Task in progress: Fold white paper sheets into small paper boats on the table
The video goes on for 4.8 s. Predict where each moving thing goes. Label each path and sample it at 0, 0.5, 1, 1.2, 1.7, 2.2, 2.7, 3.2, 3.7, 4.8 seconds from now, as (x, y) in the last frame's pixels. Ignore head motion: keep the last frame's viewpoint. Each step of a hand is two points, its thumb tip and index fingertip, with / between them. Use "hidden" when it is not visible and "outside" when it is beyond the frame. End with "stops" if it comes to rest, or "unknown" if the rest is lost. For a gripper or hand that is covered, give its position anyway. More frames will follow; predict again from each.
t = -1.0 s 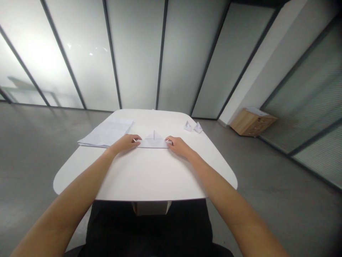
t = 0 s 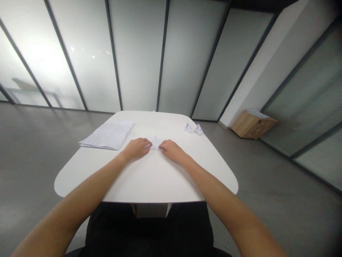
left hand: (149, 148)/(151, 146) (149, 148)/(149, 146) (150, 143)/(153, 139) (149, 144)/(154, 134) (147, 143)/(151, 141) (144, 146)/(148, 146) (148, 147)/(149, 147) (151, 154)/(152, 149) (152, 155)/(152, 149) (153, 151)/(153, 148)
right hand: (163, 149)/(159, 149) (166, 151)/(165, 148) (166, 140)/(173, 133) (164, 142)/(170, 137) (165, 147)/(162, 142) (166, 151)/(161, 149) (166, 147)/(161, 147) (159, 151)/(156, 147) (160, 154)/(156, 151) (163, 150)/(159, 143)

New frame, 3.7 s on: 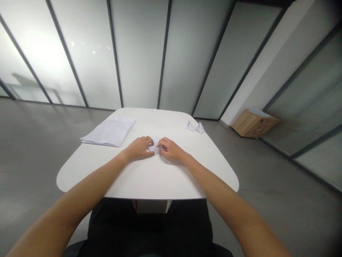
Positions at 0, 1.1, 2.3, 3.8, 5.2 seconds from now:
right hand: (162, 151)/(157, 148) (165, 148)/(161, 140) (161, 146)/(165, 135) (165, 148)/(157, 141) (159, 152)/(155, 151)

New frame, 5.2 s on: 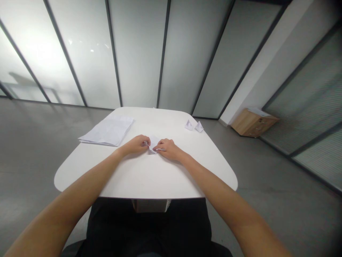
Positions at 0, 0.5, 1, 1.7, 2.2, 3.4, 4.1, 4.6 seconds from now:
left hand: (147, 147)/(150, 147) (151, 146)/(151, 145) (150, 146)/(151, 146) (154, 151)/(152, 145) (148, 147)/(148, 147) (147, 143)/(150, 141) (144, 143)/(147, 144) (151, 145)/(149, 142)
right hand: (158, 151)/(154, 150) (158, 151)/(153, 151) (163, 144)/(161, 144) (159, 147)/(155, 146) (164, 149)/(158, 152) (160, 144)/(157, 142) (164, 145)/(160, 141) (158, 145)/(158, 138)

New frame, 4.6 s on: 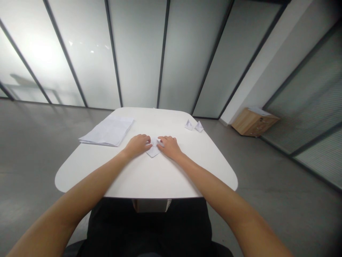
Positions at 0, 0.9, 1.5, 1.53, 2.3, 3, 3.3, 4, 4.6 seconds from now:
folded white paper sheet: (154, 148) (155, 141) (154, 148) (154, 148) (156, 146) stops
left hand: (151, 145)/(149, 143) (149, 139)/(152, 139) (148, 147)/(152, 147) (148, 147)/(152, 148) (146, 148)/(149, 145) (146, 146)/(147, 143) stops
right hand: (158, 145)/(158, 139) (162, 140)/(159, 139) (162, 148)/(157, 147) (162, 149)/(157, 147) (167, 148)/(163, 147) (167, 147)/(165, 148) (165, 147)/(162, 145) (162, 146)/(158, 146) (162, 144)/(160, 146)

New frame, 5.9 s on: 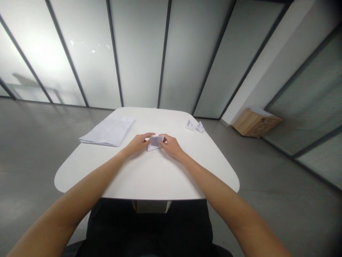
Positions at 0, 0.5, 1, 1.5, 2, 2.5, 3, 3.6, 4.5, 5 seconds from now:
left hand: (151, 141)/(155, 136) (151, 145)/(153, 143) (149, 147)/(152, 145) (154, 150)/(153, 146) (152, 150)/(154, 144) (151, 150)/(153, 143) (150, 151)/(150, 146) (153, 153)/(154, 148) (152, 144)/(149, 145) (150, 145)/(152, 143)
right hand: (160, 142)/(159, 136) (162, 144)/(158, 142) (165, 147)/(159, 148) (159, 150)/(159, 146) (164, 148)/(162, 145) (160, 146)/(157, 141) (165, 149)/(161, 147) (162, 153)/(159, 149) (162, 145)/(161, 144) (164, 146)/(162, 144)

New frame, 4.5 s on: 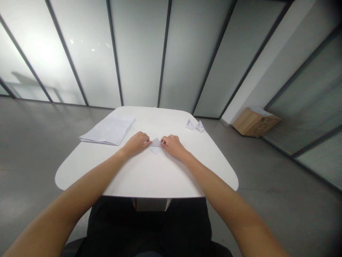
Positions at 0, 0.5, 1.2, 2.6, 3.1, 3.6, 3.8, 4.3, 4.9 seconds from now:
left hand: (151, 143)/(148, 144) (150, 143)/(151, 142) (154, 144)/(153, 142) (151, 140)/(153, 140) (153, 150)/(153, 148) (151, 148)/(151, 148) (152, 150)/(152, 149) (153, 145)/(155, 140) (152, 144)/(156, 144)
right hand: (161, 144)/(161, 143) (163, 144)/(161, 143) (157, 143)/(157, 140) (164, 140)/(160, 137) (161, 149)/(159, 147) (164, 150)/(164, 149) (163, 151)/(162, 149) (162, 145)/(160, 142) (162, 144)/(157, 141)

